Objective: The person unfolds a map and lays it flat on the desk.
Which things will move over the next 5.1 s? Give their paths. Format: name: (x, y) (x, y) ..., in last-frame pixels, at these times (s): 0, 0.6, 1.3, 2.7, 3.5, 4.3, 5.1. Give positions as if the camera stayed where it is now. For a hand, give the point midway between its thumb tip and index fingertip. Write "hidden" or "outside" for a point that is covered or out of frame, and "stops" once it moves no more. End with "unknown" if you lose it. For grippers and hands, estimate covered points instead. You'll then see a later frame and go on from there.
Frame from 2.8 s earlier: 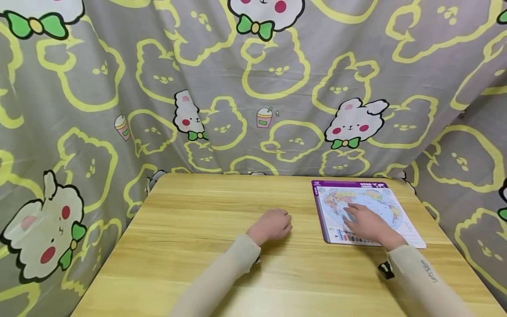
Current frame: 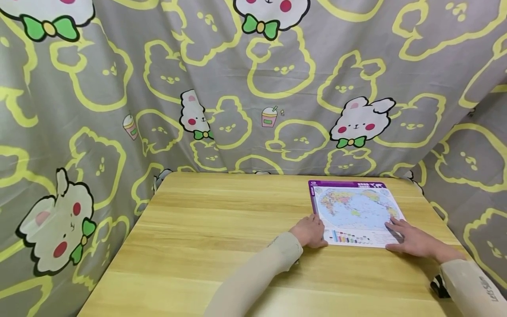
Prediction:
folded world map with purple border: (357, 212) (350, 213) (344, 213) (335, 212) (328, 211) (317, 210) (309, 209)
left hand: (327, 235) (320, 236) (312, 236) (303, 236) (295, 233) (284, 231) (276, 229)
right hand: (389, 237) (381, 239) (378, 238) (369, 239) (362, 239) (352, 236) (343, 234)

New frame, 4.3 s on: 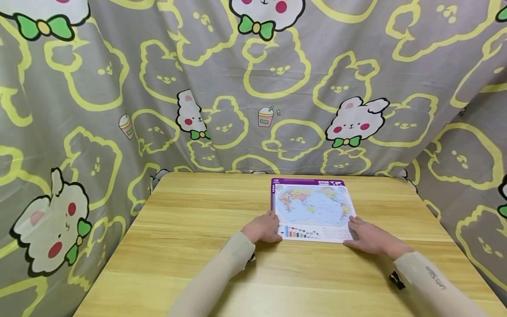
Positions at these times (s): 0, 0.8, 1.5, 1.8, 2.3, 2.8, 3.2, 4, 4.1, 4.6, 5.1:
folded world map with purple border: (313, 209) (305, 208) (301, 207) (298, 207) (294, 207) (289, 208) (285, 208) (278, 208) stops
right hand: (347, 234) (339, 233) (336, 233) (333, 233) (328, 234) (324, 235) unknown

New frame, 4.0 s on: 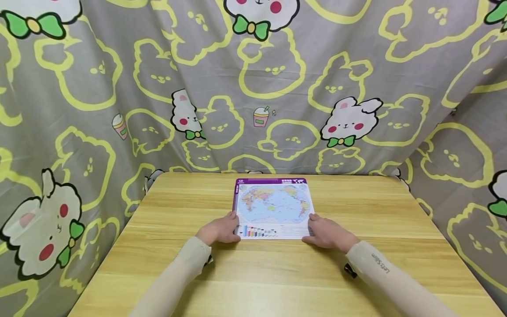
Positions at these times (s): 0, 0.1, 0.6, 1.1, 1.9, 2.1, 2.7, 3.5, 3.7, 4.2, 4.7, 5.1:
left hand: (240, 229) (239, 230) (236, 229) (237, 230) (238, 233) (238, 234) (240, 238) (245, 244) (246, 245) (248, 247) stops
right hand: (307, 232) (306, 233) (304, 234) (304, 233) (306, 232) (306, 232) (309, 233) (313, 230) (313, 229) (313, 226) (314, 223) (314, 221)

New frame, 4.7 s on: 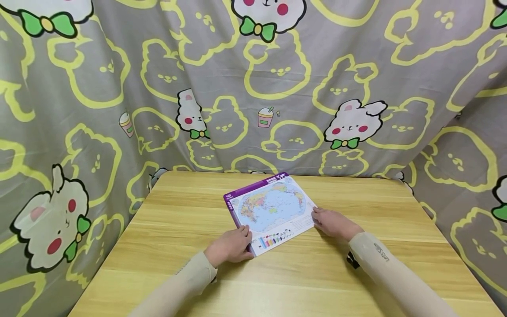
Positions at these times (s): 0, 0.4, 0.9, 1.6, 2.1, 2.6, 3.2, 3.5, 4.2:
left hand: (253, 247) (254, 248) (256, 250) (259, 252) (258, 244) (241, 215) (236, 208) stops
right hand: (316, 224) (316, 221) (315, 219) (316, 217) (313, 216) (298, 230) (276, 247) (265, 252) (260, 258)

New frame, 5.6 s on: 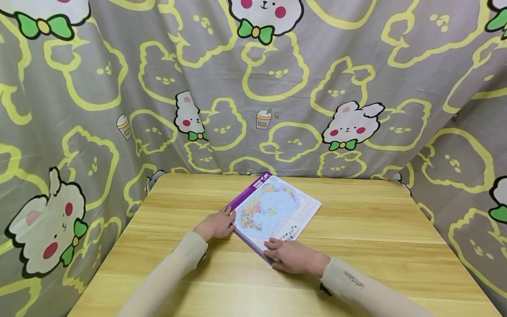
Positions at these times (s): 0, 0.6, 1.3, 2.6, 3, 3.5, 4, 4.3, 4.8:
left hand: (236, 220) (236, 224) (238, 229) (239, 232) (239, 234) (239, 236) stops
right hand: (268, 262) (272, 261) (280, 257) (286, 252) (286, 251) (288, 249) (289, 247) stops

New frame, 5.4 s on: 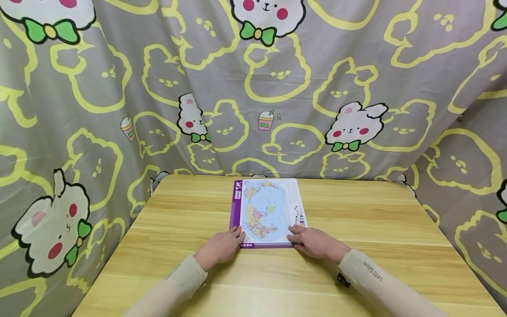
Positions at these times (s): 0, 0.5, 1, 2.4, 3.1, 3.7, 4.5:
right hand: (292, 244) (291, 244) (290, 244) (264, 241) (249, 241) (247, 240) (251, 234)

